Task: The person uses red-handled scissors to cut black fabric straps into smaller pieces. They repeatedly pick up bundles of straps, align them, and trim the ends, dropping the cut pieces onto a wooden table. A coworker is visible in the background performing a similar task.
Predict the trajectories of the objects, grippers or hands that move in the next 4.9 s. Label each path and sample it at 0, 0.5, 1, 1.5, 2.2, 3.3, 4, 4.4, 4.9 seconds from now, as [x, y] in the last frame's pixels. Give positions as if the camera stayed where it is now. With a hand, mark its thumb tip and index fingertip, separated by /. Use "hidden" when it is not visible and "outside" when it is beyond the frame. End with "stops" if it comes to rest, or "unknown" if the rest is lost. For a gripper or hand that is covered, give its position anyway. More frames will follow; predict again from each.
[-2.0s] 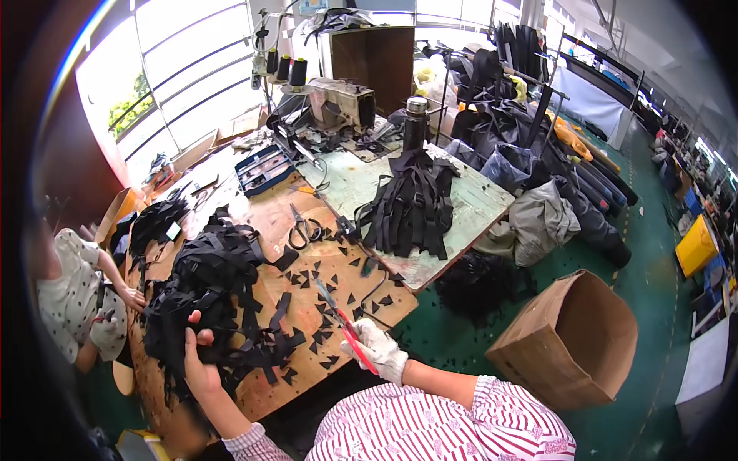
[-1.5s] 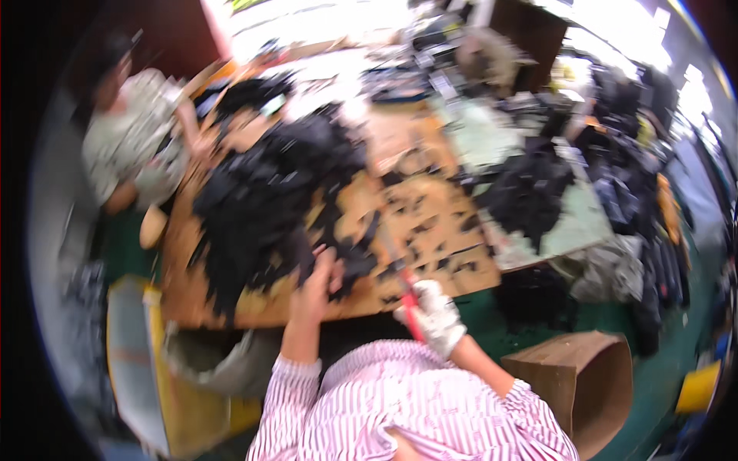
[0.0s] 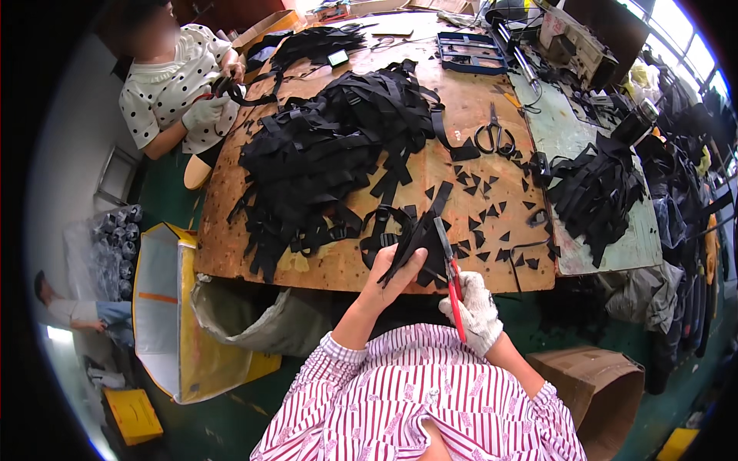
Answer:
red-handled scissors: [452, 274] [453, 275] [497, 262] [505, 258] [502, 242] [505, 227] [458, 263] stops
bundle of black fabric straps: [408, 243] [411, 247] [338, 224] [451, 169] [402, 181] [443, 267] [387, 231] [397, 236] [405, 241]
left hand: [425, 251]/[416, 268] [429, 259]/[418, 278] [350, 202]/[354, 200] [447, 174]/[461, 146] [410, 167]/[415, 173] [460, 263]/[468, 234] [409, 223]/[414, 236] [422, 237]/[426, 252] [427, 243]/[421, 256]
right hand: [441, 304]/[456, 284] [443, 299]/[453, 284] [486, 272]/[486, 267] [497, 269]/[494, 267] [484, 258]/[492, 251] [481, 248]/[490, 234] [448, 305]/[469, 261] [442, 302]/[467, 256] [443, 300]/[461, 267]

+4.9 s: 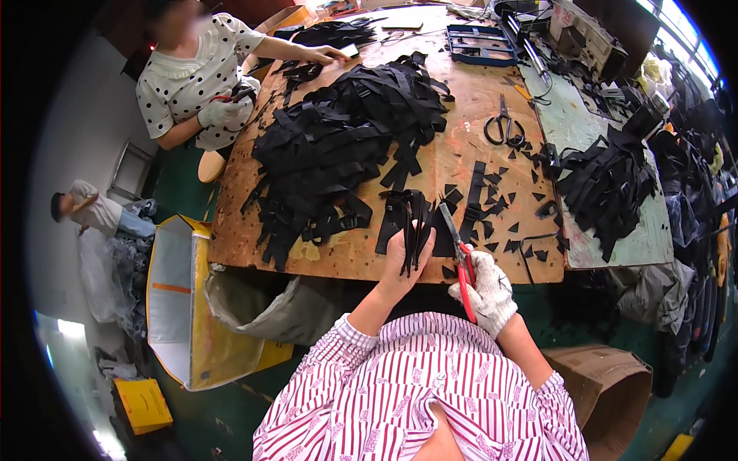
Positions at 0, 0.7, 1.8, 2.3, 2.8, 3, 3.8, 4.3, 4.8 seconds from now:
red-handled scissors: [461, 255] [461, 254] [459, 257] [462, 262] [487, 253] [487, 251] [483, 252] [497, 230] [492, 204]
bundle of black fabric straps: [414, 230] [411, 231] [406, 230] [411, 236] [407, 242] [398, 239] [341, 180] [325, 150] [414, 216]
left hand: [435, 233]/[429, 245] [434, 235]/[427, 250] [424, 236]/[427, 243] [432, 238]/[432, 251] [413, 230]/[420, 238] [406, 225]/[413, 229] [300, 151]/[308, 156] [337, 133]/[332, 138] [429, 213]/[426, 221]
right hand: [451, 290]/[469, 257] [453, 284]/[464, 273] [451, 296]/[466, 270] [449, 298]/[473, 265] [479, 273]/[482, 260] [480, 276]/[483, 262] [481, 276]/[483, 265] [475, 258]/[492, 244] [460, 244]/[481, 217]

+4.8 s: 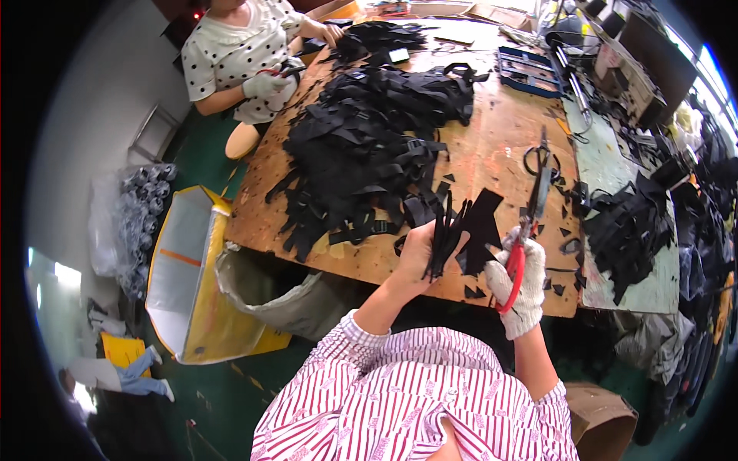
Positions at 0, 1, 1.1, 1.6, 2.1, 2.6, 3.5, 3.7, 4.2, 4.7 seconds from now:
red-handled scissors: [524, 233] [527, 253] [525, 251] [505, 244] [505, 247] [483, 272] [474, 268] [475, 272] [474, 272] [484, 267]
bundle of black fabric straps: [450, 233] [440, 251] [445, 259] [431, 242] [343, 205] [409, 228] [426, 240] [430, 244] [431, 246] [435, 253]
left hand: [465, 233]/[460, 240] [455, 264]/[451, 273] [451, 263]/[451, 273] [440, 254]/[436, 248] [299, 179]/[308, 162] [425, 230]/[424, 219] [449, 239]/[444, 246] [452, 243]/[449, 254] [447, 240]/[440, 258] [447, 247]/[443, 259]
right hand: [487, 267]/[511, 243] [493, 279]/[521, 258] [491, 273]/[518, 257] [486, 269]/[508, 258] [482, 276]/[504, 260] [463, 315]/[488, 281] [458, 309]/[491, 263] [458, 311]/[490, 266] [459, 311]/[484, 276] [466, 299]/[480, 284]

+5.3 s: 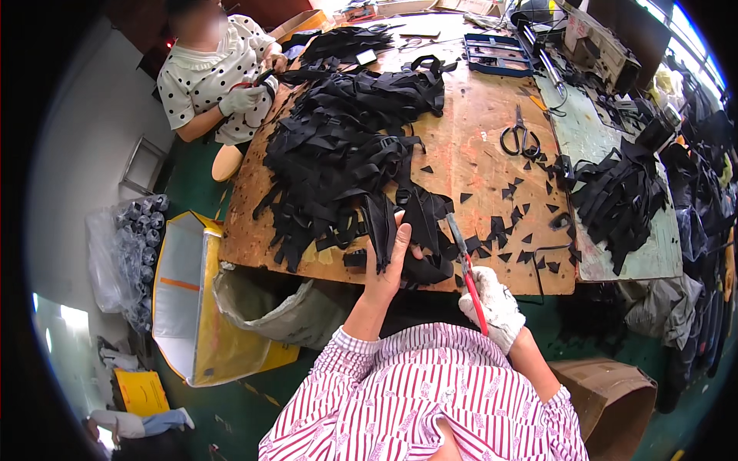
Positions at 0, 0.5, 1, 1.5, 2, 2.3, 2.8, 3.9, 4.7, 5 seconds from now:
red-handled scissors: [467, 265] [466, 261] [464, 260] [485, 231] [494, 224] [520, 235] [516, 241] [513, 246] [509, 246] [500, 210]
bundle of black fabric straps: [394, 230] [410, 245] [409, 247] [425, 255] [453, 255] [415, 151] [356, 217] [360, 240] [379, 230] [392, 225]
left hand: [407, 227]/[412, 216] [431, 240]/[431, 228] [429, 243]/[431, 232] [442, 249]/[447, 239] [453, 260]/[453, 235] [409, 147]/[419, 136] [329, 187]/[328, 189] [345, 208]/[350, 208] [375, 200]/[379, 197] [382, 205]/[395, 196]
right hand: [458, 300]/[473, 278] [454, 296]/[473, 267] [454, 295]/[472, 272] [462, 267]/[482, 242] [471, 260]/[490, 236] [495, 250]/[510, 231] [496, 259]/[511, 242] [492, 269]/[507, 255] [485, 273]/[503, 259] [467, 252]/[494, 223]

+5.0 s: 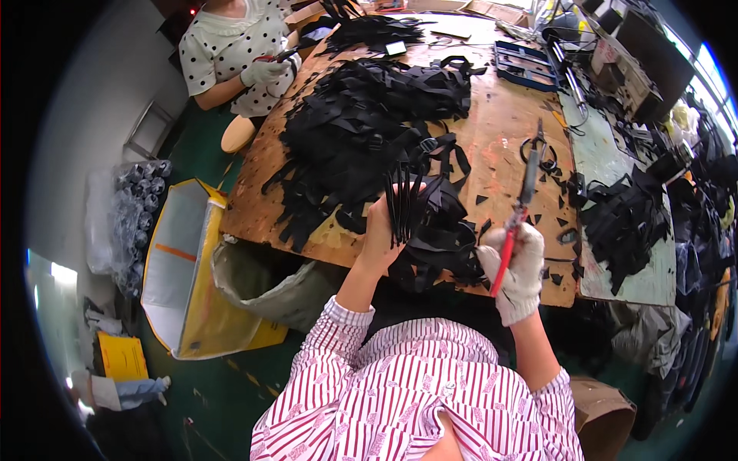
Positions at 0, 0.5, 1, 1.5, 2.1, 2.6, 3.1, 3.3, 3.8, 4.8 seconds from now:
red-handled scissors: [518, 217] [536, 220] [519, 224] [529, 224] [509, 245] [485, 261] [474, 263] [476, 261] [476, 260] [488, 251]
bundle of black fabric straps: [411, 217] [441, 248] [443, 232] [427, 229] [425, 221] [417, 225] [421, 231] [426, 241] [429, 238] [416, 239]
left hand: [403, 195]/[417, 188] [454, 239]/[466, 234] [463, 239]/[461, 239] [442, 226]/[449, 218] [445, 219]/[444, 216] [438, 218]/[438, 204] [441, 224]/[438, 207] [414, 229]/[436, 215] [423, 221]/[434, 212] [419, 232]/[431, 224]
right hand: [481, 253]/[510, 228] [503, 232]/[530, 219] [486, 237]/[503, 226] [493, 240]/[521, 226] [481, 274]/[503, 256] [466, 302]/[487, 271] [459, 306]/[487, 263] [459, 304]/[488, 261] [461, 298]/[486, 268] [477, 283]/[488, 266]

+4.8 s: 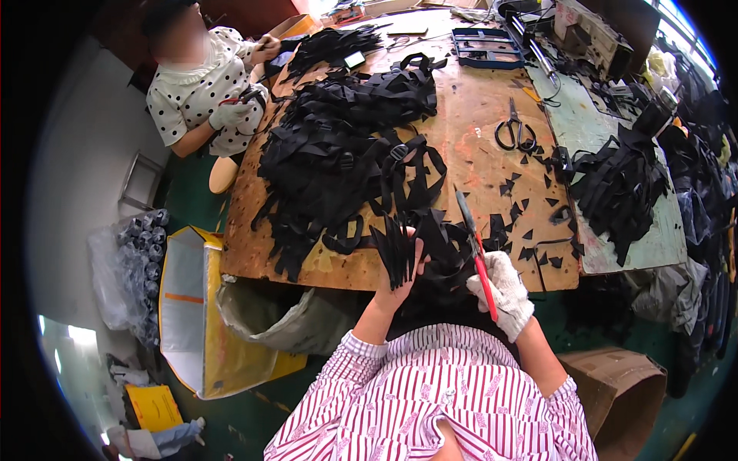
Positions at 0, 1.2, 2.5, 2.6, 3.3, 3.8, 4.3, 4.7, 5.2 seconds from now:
red-handled scissors: [477, 249] [468, 268] [497, 237] [496, 235] [460, 167] [475, 126] [477, 193] [478, 231] [461, 259]
bundle of black fabric straps: [402, 250] [408, 254] [435, 271] [444, 270] [383, 252] [309, 249] [393, 231] [378, 237] [373, 238]
left hand: [403, 243]/[415, 232] [418, 250]/[430, 231] [431, 251]/[452, 243] [454, 272]/[458, 241] [407, 248]/[403, 242] [342, 227]/[336, 219] [421, 234]/[421, 215] [399, 236]/[396, 226] [393, 234]/[389, 227]
right hand: [471, 283]/[480, 264] [464, 299]/[466, 282] [472, 267]/[491, 247] [473, 268]/[489, 244] [450, 199]/[466, 178] [451, 152]/[462, 140] [440, 218]/[453, 197] [458, 273]/[471, 250] [455, 312]/[470, 267]

